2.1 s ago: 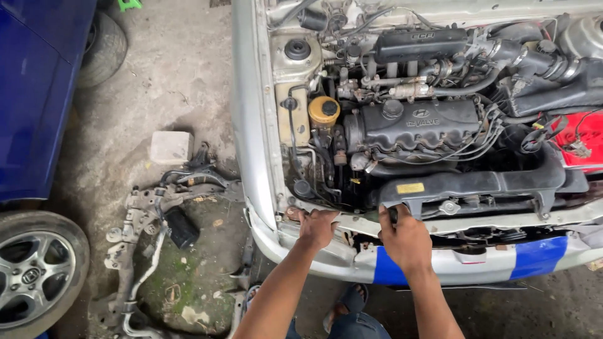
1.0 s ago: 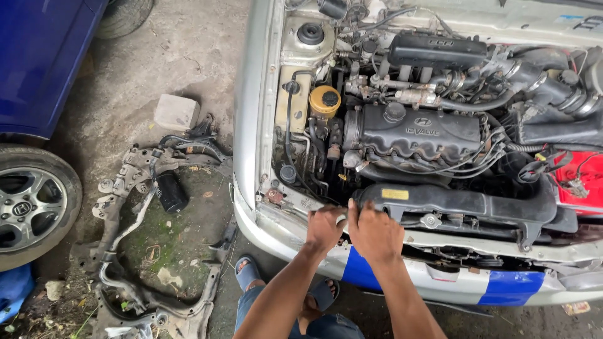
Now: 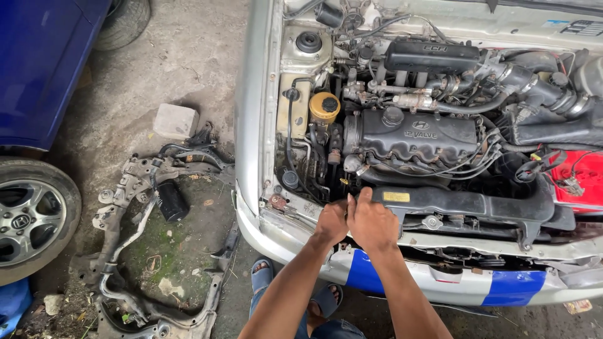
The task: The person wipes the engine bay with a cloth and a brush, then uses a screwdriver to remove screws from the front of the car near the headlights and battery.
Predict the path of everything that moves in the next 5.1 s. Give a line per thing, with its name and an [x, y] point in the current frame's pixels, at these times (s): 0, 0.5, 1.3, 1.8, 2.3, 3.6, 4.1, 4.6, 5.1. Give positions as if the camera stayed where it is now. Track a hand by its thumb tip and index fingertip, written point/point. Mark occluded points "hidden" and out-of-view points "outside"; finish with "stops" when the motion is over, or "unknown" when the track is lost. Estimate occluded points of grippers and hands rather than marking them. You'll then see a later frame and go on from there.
screwdriver with dark green handle: [346, 211] [346, 215] [346, 213] [343, 218] hidden [362, 224] [459, 235] [459, 241] [442, 238]
left hand: [352, 213]/[346, 212] [349, 215]/[343, 221] [348, 218]/[350, 210] [346, 218]/[348, 218] [342, 218]/[342, 223] [347, 224]/[351, 218] [409, 238]/[404, 224] [416, 250]/[418, 235] [415, 250]/[418, 236]
right hand: [349, 200]/[365, 201] [349, 204]/[368, 202] [350, 211]/[363, 205] [345, 207]/[359, 205] [342, 204]/[359, 212] [362, 220]/[375, 236] [452, 232]/[460, 235] [454, 242]/[463, 240] [447, 241]/[460, 238]

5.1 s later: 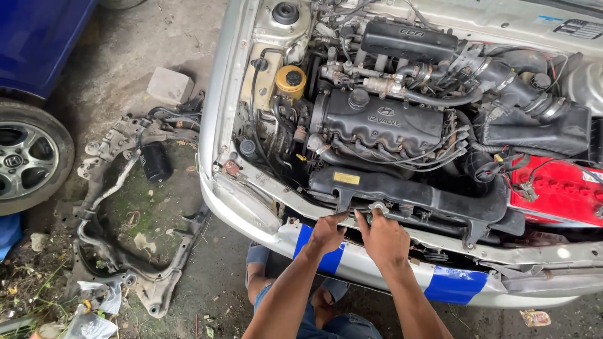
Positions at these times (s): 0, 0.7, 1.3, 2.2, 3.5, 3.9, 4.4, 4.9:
screwdriver with dark green handle: [365, 217] [347, 212] [358, 210] [357, 212] [352, 211] stops
left hand: [345, 228]/[351, 215] [353, 212]/[353, 208] [362, 212]/[357, 208] [369, 207]/[364, 203] [356, 206]/[354, 205] [353, 206]/[352, 198] [356, 207]/[355, 199] [359, 209]/[360, 205]
right hand: [356, 216]/[375, 217] [350, 207]/[362, 204] [362, 200]/[376, 199] [354, 205]/[374, 203] [353, 202]/[372, 197] [351, 202]/[369, 197] [355, 201]/[368, 198] [356, 209]/[369, 205]

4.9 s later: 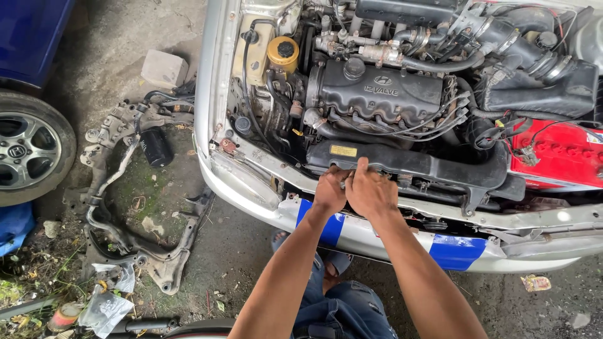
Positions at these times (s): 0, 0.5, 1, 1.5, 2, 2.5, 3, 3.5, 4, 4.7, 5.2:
screwdriver with dark green handle: [344, 184] [340, 183] [366, 188] [518, 209] [542, 214] [535, 213] [536, 217] [542, 221] [535, 219] [536, 213] [528, 210]
left hand: [354, 180]/[355, 176] [345, 186]/[349, 181] [364, 195]/[362, 191] [502, 216]/[500, 207] [525, 222]/[521, 210] [531, 220]/[527, 206] [529, 222]/[523, 221] [537, 224]/[529, 219] [527, 225]/[523, 222] [530, 216]/[522, 214] [524, 212]/[519, 208]
right hand: [347, 176]/[361, 172] [343, 172]/[357, 180] [362, 185]/[378, 186] [534, 207]/[542, 205] [558, 214]/[561, 212] [554, 207]/[568, 219] [555, 207]/[564, 213] [565, 209]/[570, 212] [559, 208]/[565, 213] [559, 215]/[562, 213] [563, 203]/[562, 206]

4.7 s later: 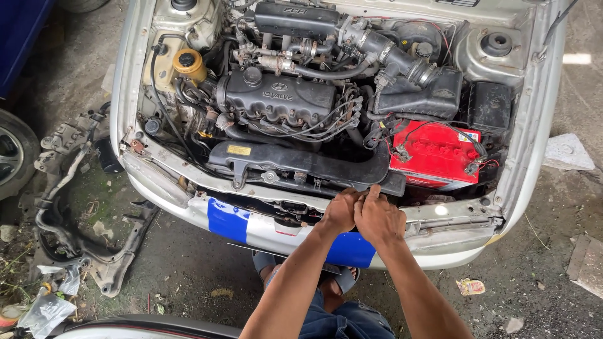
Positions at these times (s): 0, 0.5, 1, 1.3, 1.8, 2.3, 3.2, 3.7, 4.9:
screwdriver with dark green handle: [360, 199] [364, 198] [364, 203] hidden hidden hidden [358, 195] [364, 199] [561, 223]
left hand: [365, 203]/[362, 202] [375, 202]/[373, 199] [372, 210]/[367, 207] [370, 191]/[369, 202] [366, 203]/[365, 193] [365, 199]/[365, 189] [361, 201]/[362, 193] [369, 201]/[370, 195] [544, 228]/[535, 209]
right hand: [360, 197]/[372, 197] [368, 188]/[377, 192] [368, 189]/[381, 193] [366, 188]/[378, 190] [365, 191]/[378, 188] [362, 191]/[376, 186] [363, 184]/[373, 186] [371, 188]/[382, 190] [579, 224]/[578, 220]

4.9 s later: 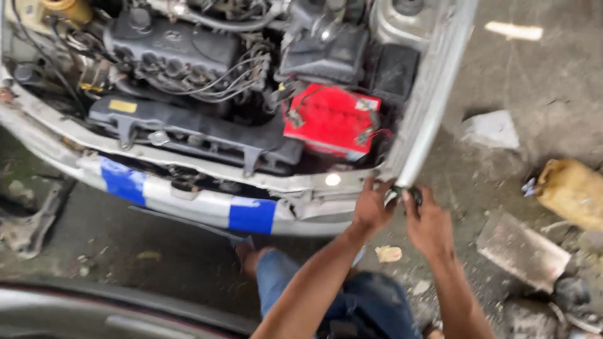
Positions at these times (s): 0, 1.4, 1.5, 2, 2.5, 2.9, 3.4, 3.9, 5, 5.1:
screwdriver with dark green handle: [405, 194] [429, 185] [429, 184] [432, 180] [436, 176] [431, 170] [425, 173] hidden [430, 175] [432, 178]
left hand: [398, 199]/[394, 180] [423, 185]/[422, 184] [418, 187]/[418, 183] [418, 174]/[418, 171] [427, 181]/[425, 171] [421, 172]/[416, 168] [418, 173]/[414, 169] [428, 180]/[424, 175] [427, 176]/[423, 168] [428, 175]/[422, 175]
right hand: [407, 194]/[414, 191] [440, 175]/[447, 187] [444, 174]/[451, 181] [443, 167]/[448, 177] [457, 167]/[462, 176] [451, 163]/[459, 166] [445, 164]/[457, 172] [444, 169]/[456, 171] [450, 166]/[458, 171] [450, 167]/[460, 172]

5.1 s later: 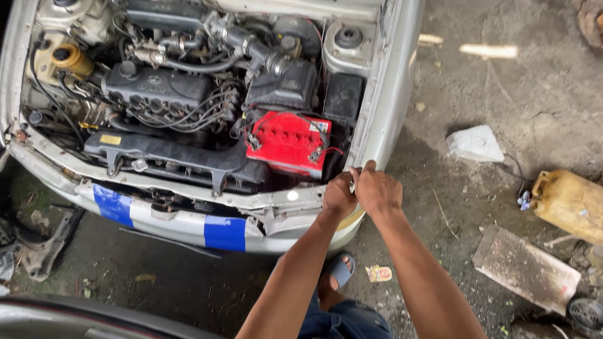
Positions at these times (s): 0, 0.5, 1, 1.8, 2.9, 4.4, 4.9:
screwdriver with dark green handle: [352, 185] [346, 173] [343, 178] [394, 160] [409, 29] [404, 15] [397, 16]
left hand: [357, 183]/[354, 183] [348, 185]/[341, 176] [346, 189]/[347, 181] [388, 171]/[380, 152] [391, 75]/[375, 67] [406, 35]/[401, 31] [400, 37]/[396, 38]
right hand: [353, 172]/[368, 177] [339, 166]/[356, 171] [340, 169]/[354, 176] [397, 155]/[404, 159] [405, 26]/[420, 30] [404, 2]/[416, 6] [399, 5]/[412, 10]

